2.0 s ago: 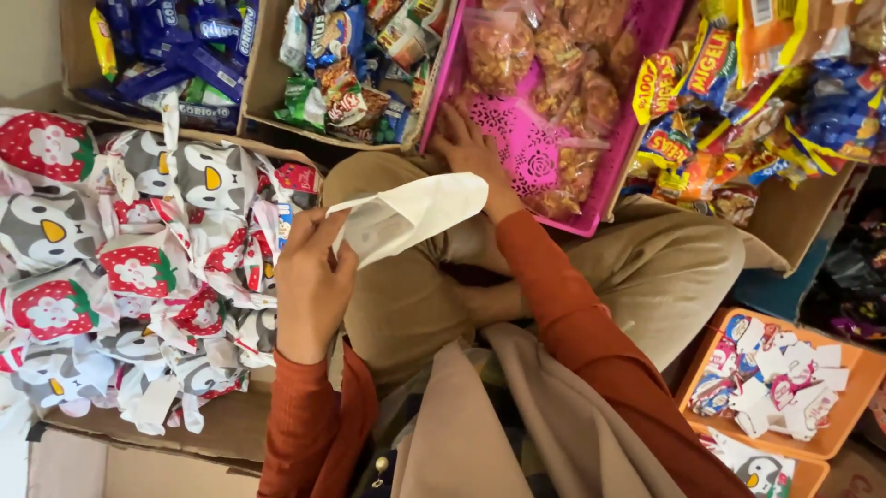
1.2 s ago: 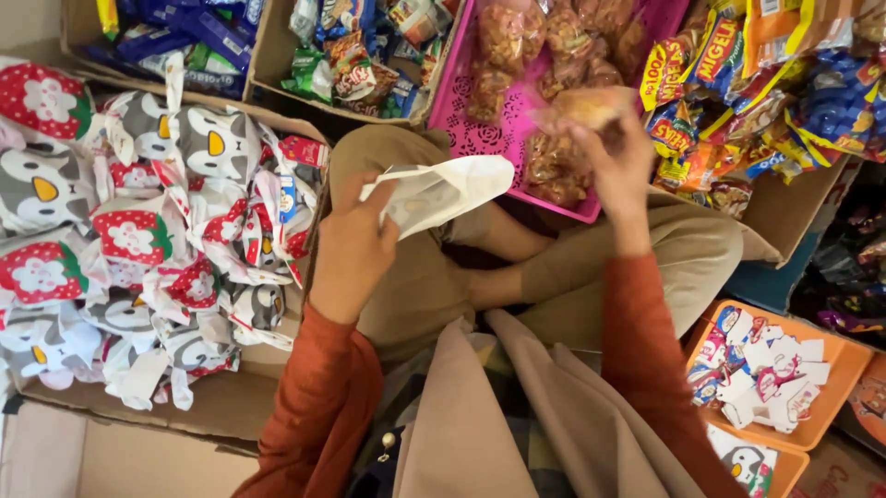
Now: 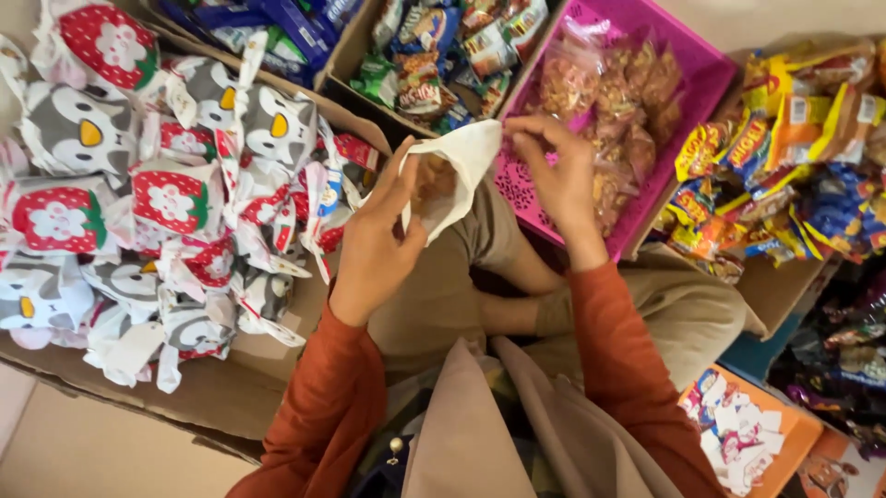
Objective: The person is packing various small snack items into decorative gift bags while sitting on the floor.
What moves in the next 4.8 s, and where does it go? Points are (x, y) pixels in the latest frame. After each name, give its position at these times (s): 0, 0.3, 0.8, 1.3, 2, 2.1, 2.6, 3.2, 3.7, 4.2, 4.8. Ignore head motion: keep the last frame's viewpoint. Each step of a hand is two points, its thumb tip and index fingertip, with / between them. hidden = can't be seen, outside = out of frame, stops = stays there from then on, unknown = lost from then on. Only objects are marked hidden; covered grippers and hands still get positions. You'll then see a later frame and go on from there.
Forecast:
white penguin gift bag: (447, 177) (419, 158) (415, 148) (432, 155) (506, 271) (502, 279) (504, 283) (483, 283) (454, 253) (424, 181) outside
clear pouch of brown snacks: (433, 181) (407, 165) (396, 155) (418, 161) hidden hidden hidden hidden hidden hidden hidden
red, white and green snack packet: hidden hidden hidden hidden (542, 292) (532, 287) (510, 289) (482, 298) (476, 271) (428, 187) outside
left hand: (414, 224)/(420, 152) (389, 207)/(383, 133) (381, 193)/(375, 121) (406, 196)/(401, 124) (481, 298)/(513, 242) (485, 305)/(515, 246) (480, 297)/(519, 250) (459, 292)/(491, 277) (466, 269)/(495, 256) (374, 157)/(384, 143) (280, 27)/outside
right hand: (511, 141)/(502, 128) (448, 95)/(432, 71) (435, 96)/(423, 89) (441, 105)/(444, 90) (547, 290)/(584, 257) (541, 293)/(565, 260) (513, 293)/(516, 280) (483, 287)/(488, 276) (494, 261)/(482, 251) (461, 174)/(442, 175) outside

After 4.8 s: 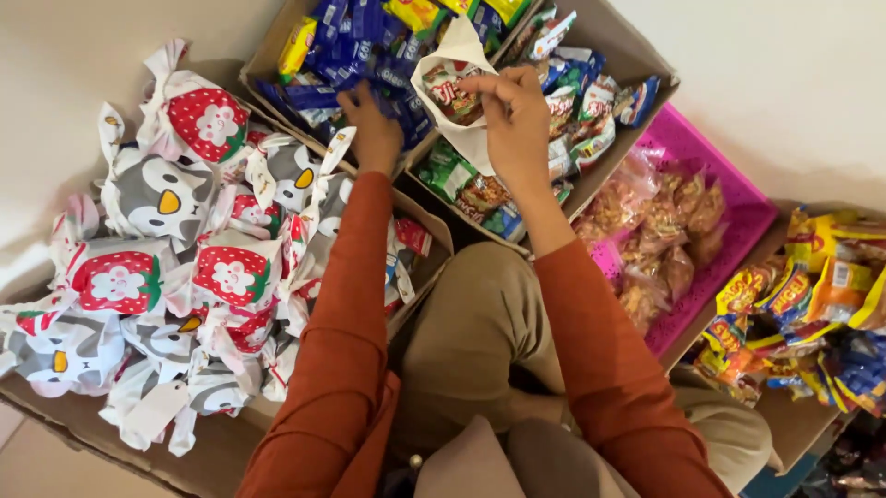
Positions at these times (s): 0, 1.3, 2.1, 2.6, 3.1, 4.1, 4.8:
white penguin gift bag: (458, 94) (624, 432) (631, 420) (673, 438) (659, 472) outside outside
red, white and green snack packet: (451, 90) (614, 425) hidden hidden hidden hidden hidden
small blue snack packet: hidden (651, 444) (630, 420) hidden hidden hidden hidden
left hand: (386, 123)/(366, 80) (618, 419)/(614, 400) (621, 399)/(609, 395) (651, 453)/(682, 405) outside/(696, 432) outside outside
right hand: (483, 95)/(462, 90) (643, 454)/(645, 443) (636, 441)/(662, 407) (640, 464)/(674, 409) (659, 485)/(658, 479) (771, 445)/(772, 454) outside

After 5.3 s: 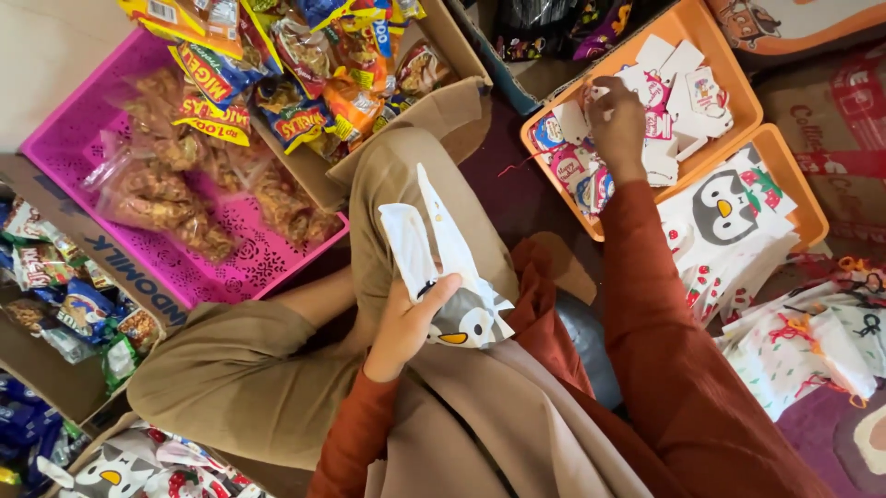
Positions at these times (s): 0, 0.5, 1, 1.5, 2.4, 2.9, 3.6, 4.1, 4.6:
white penguin gift bag: (460, 313) (408, 329) (330, 353) (346, 351) (314, 386) (312, 386) (316, 373) (316, 369) (311, 369)
birthday gift tag with red string: hidden (490, 194) (340, 288) (318, 270) (303, 399) (319, 378) (327, 349) (332, 339) (334, 342)
left hand: (449, 283)/(451, 267) (410, 296)/(415, 279) (323, 334)/(326, 334) (336, 343)/(335, 331) (308, 367)/(301, 343) (303, 379)/(305, 370) (292, 355)/(285, 333) (313, 361)/(311, 363) (290, 352)/(299, 352)
right hand: (590, 99)/(594, 84) (495, 186)/(494, 169) (337, 259)/(349, 269) (314, 260)/(297, 264) (286, 372)/(277, 363) (301, 356)/(307, 340) (318, 317)/(317, 304) (314, 294)/(296, 292) (304, 293)/(304, 300)

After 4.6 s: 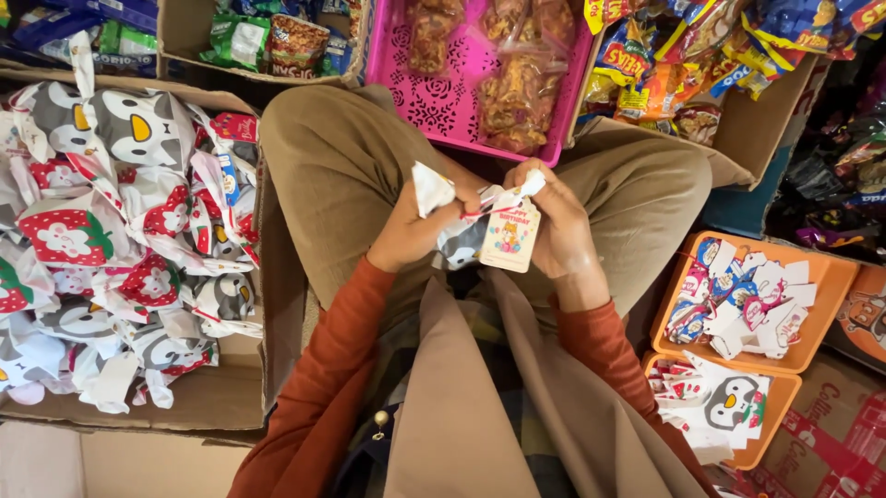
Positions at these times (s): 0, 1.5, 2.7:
white penguin gift bag: (464, 238) (471, 227) (469, 200)
birthday gift tag with red string: (509, 237) (491, 241) hidden
left hand: (463, 209)/(471, 217) (455, 216)/(468, 213) (476, 221)/(453, 165)
right hand: (531, 178)/(514, 181) (484, 220)/(489, 229) (572, 146)/(579, 139)

